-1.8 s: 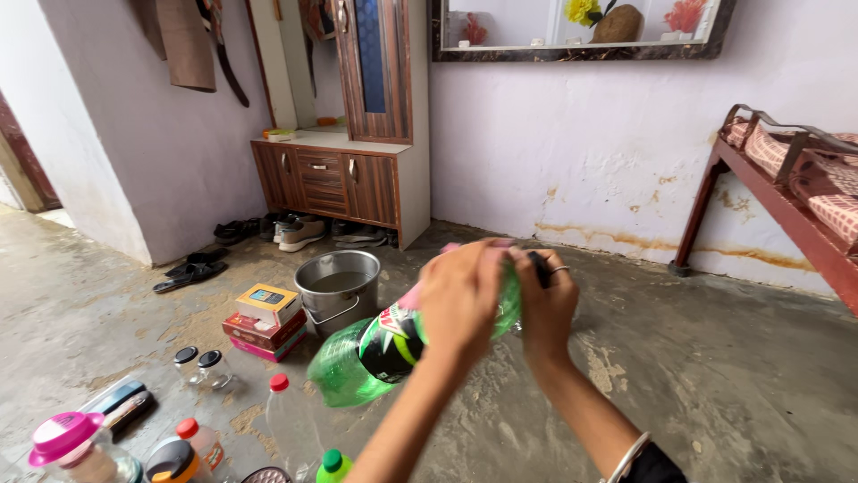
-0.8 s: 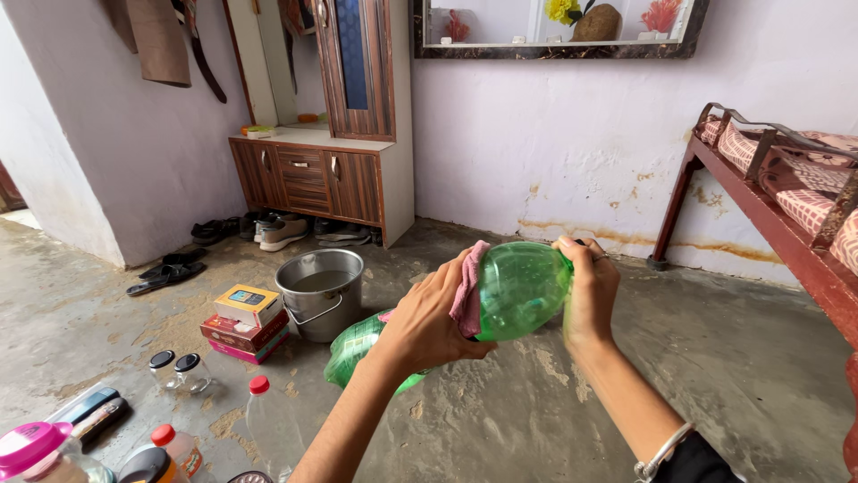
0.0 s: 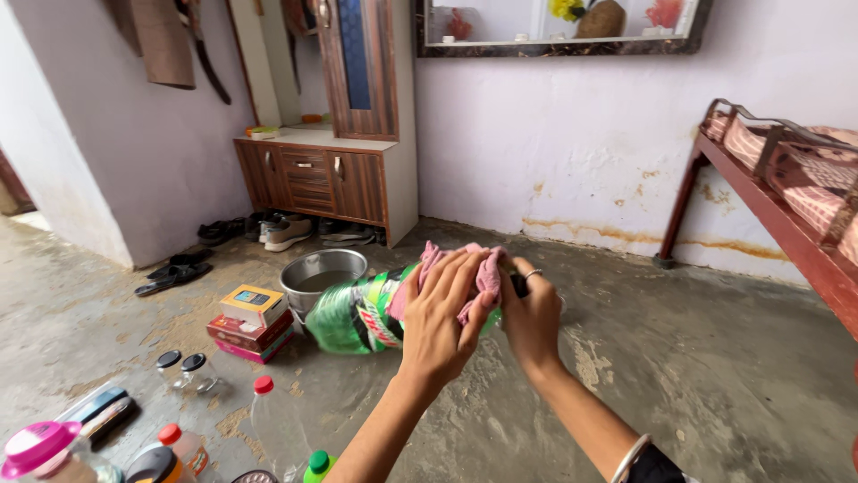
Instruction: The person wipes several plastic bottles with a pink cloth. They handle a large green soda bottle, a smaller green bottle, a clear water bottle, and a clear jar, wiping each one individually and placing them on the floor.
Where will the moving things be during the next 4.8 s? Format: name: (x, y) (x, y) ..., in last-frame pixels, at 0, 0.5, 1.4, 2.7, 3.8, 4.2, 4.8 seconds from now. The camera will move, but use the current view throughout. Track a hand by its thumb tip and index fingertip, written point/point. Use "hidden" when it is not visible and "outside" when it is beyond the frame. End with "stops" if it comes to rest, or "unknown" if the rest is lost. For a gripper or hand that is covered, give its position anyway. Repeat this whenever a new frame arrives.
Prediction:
large green soda bottle: (399, 307) (430, 304) (441, 301) (404, 293) (455, 279) (450, 306) (490, 293)
pink cloth: (449, 279) (314, 314) (310, 310) (456, 272) (351, 273) (354, 308) (412, 286)
left hand: (490, 292)/(478, 248) (361, 285)/(373, 285) (369, 280)/(377, 267) (516, 284)/(515, 228) (336, 254)/(347, 265) (447, 265)/(448, 272) (386, 265)/(387, 279)
right hand: (498, 266)/(488, 278) (526, 253)/(514, 253) (545, 255)/(532, 257) (536, 249)/(520, 255) (583, 225)/(570, 264) (549, 246)/(548, 280) (622, 244)/(613, 267)

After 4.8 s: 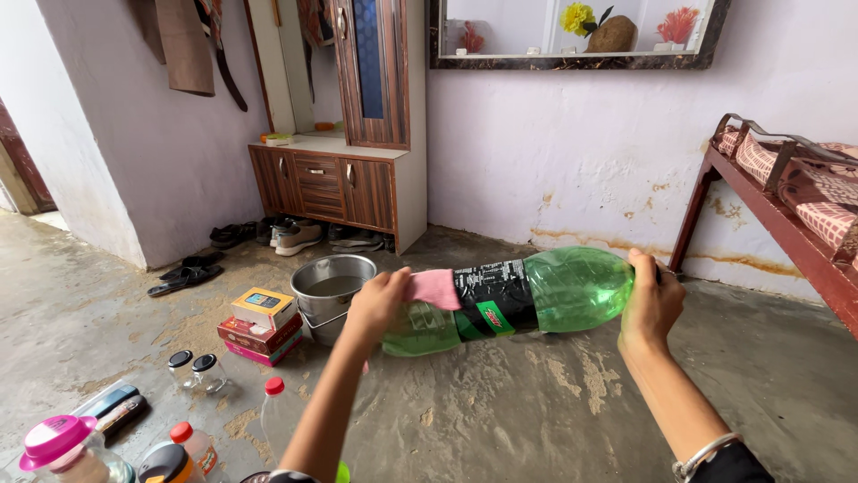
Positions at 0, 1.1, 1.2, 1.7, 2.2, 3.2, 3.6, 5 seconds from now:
large green soda bottle: (504, 298) (498, 321) (507, 325) (556, 368) (518, 376) (501, 408) (476, 367) (367, 410)
pink cloth: (426, 288) (428, 324) (480, 274) (527, 268) (462, 375) (427, 402) (449, 330) (331, 390)
left hand: (402, 267)/(402, 281) (464, 289)/(473, 277) (473, 277)/(477, 264) (528, 306)/(552, 273) (492, 306)/(468, 312) (470, 308)/(455, 324) (441, 275)/(441, 295) (340, 347)/(327, 352)
right hand: (639, 252)/(629, 275) (526, 262)/(520, 253) (528, 261)/(525, 257) (518, 300)/(517, 289) (476, 330)/(484, 320) (454, 359)/(467, 345) (502, 289)/(499, 285) (352, 350)/(370, 342)

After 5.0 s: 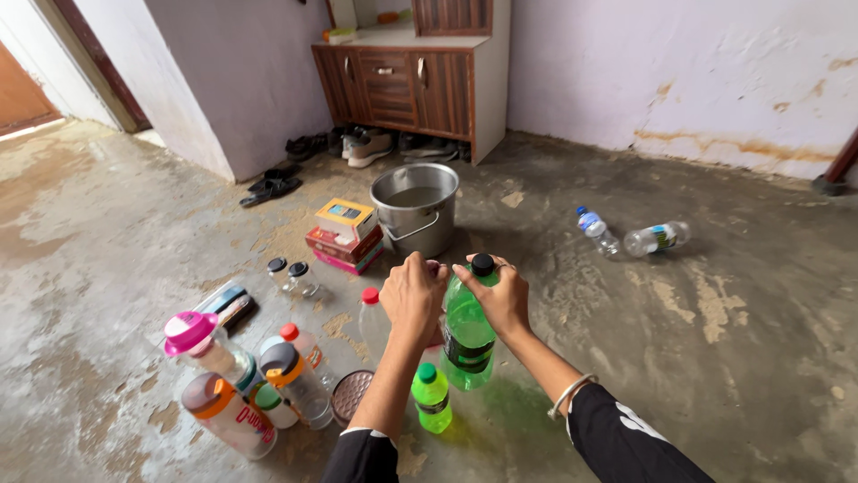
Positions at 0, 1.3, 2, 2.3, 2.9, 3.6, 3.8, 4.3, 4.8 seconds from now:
large green soda bottle: (469, 330) (459, 334) (451, 326) stops
pink cloth: (434, 309) (426, 325) (406, 327) (399, 286) (562, 202) (568, 262) (562, 304) (528, 266) (531, 277)
left hand: (443, 265)/(428, 269) (434, 272)/(421, 276) (418, 251)/(400, 259) (420, 221)/(401, 227) (551, 162)/(544, 137) (570, 277)/(581, 226) (557, 278)/(567, 263) (538, 276)/(539, 257) (541, 291)/(541, 270)
right hand: (458, 269)/(474, 261) (443, 285)/(469, 258) (472, 265)/(497, 244) (531, 236)/(536, 250) (623, 200)/(638, 220) (643, 233)/(653, 243) (627, 236)/(635, 247) (615, 241)/(624, 244) (583, 229)/(604, 208)

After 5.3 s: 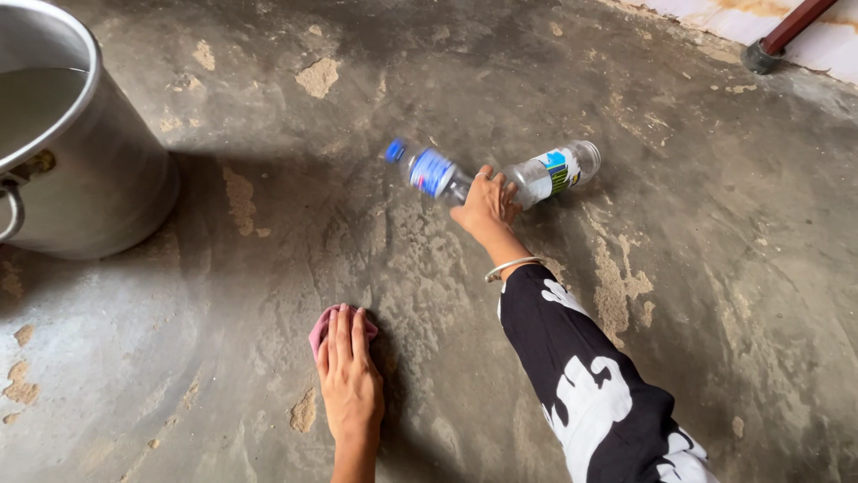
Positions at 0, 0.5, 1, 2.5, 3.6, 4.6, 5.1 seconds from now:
clear Pepsi bottle with blue cap: (440, 177) (513, 86) (523, 140) outside hidden hidden hidden
clear jar with blue-green label: (555, 172) (555, 172) (606, 143) outside outside stops
right hand: (454, 214)/(488, 170) (517, 141)/(549, 124) (515, 153)/(546, 148) outside unknown

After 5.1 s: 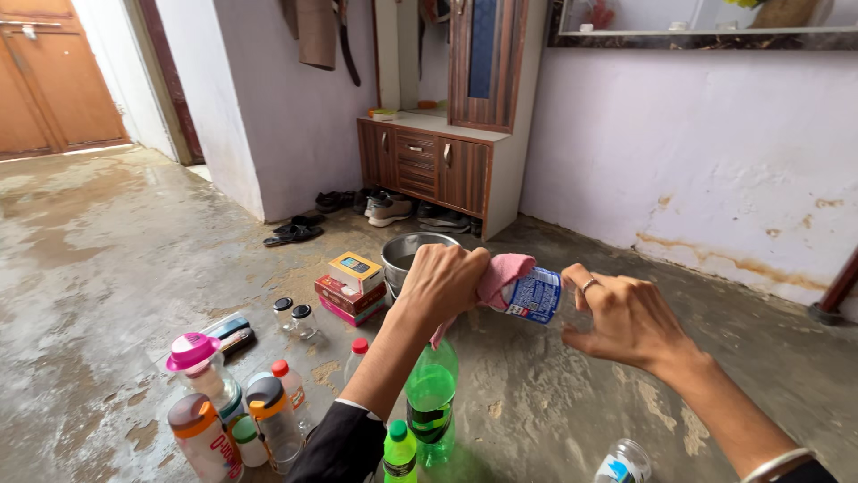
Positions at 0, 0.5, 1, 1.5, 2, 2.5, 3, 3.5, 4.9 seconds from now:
pink cloth: (496, 279) (516, 296) (474, 325) (502, 295) (497, 296) (501, 305) (501, 275) (510, 262) (579, 277)
clear Pepsi bottle with blue cap: (539, 295) (553, 327) (554, 284) (548, 311) (536, 313) (535, 327) (530, 307) (553, 284) (617, 267)
left hand: (482, 295)/(469, 272) (494, 272)/(489, 271) (495, 303)/(470, 294) (479, 297)/(470, 286) (472, 292)/(467, 288) (480, 301)/(471, 291) (479, 253)/(475, 248) (485, 269)/(482, 249) (579, 280)/(584, 279)
right hand: (568, 329)/(575, 290) (598, 379)/(573, 360) (563, 278)/(550, 245) (571, 335)/(551, 286) (542, 341)/(534, 273) (531, 357)/(535, 299) (529, 340)/(523, 321) (540, 324)/(561, 274) (635, 231)/(599, 242)

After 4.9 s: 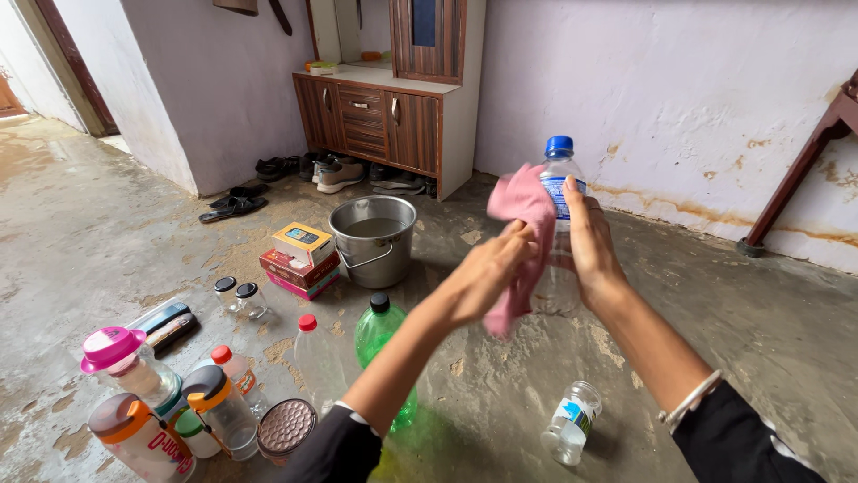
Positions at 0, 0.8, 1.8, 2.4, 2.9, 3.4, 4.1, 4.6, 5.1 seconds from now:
pink cloth: (523, 235) (564, 252) (466, 230) (529, 263) (496, 273) (499, 224) (482, 238) (510, 234) (461, 245)
clear Pepsi bottle with blue cap: (560, 221) (592, 204) (492, 225) (541, 203) (518, 224) (534, 202) (533, 220) (470, 245) (470, 241)
left hand: (523, 238)/(529, 236) (579, 248)/(583, 232) (454, 174)/(475, 169) (545, 242)/(535, 233) (491, 251)/(489, 249) (524, 227)/(501, 177) (510, 276)/(505, 223) (524, 281)/(521, 226) (460, 217)/(448, 235)
right hand: (577, 182)/(542, 196) (606, 164)/(569, 190) (500, 210)/(496, 206) (571, 171)/(534, 197) (523, 197)/(512, 214) (538, 191)/(517, 208) (543, 196)/(538, 245) (550, 193)/(557, 245) (501, 214)/(499, 235)

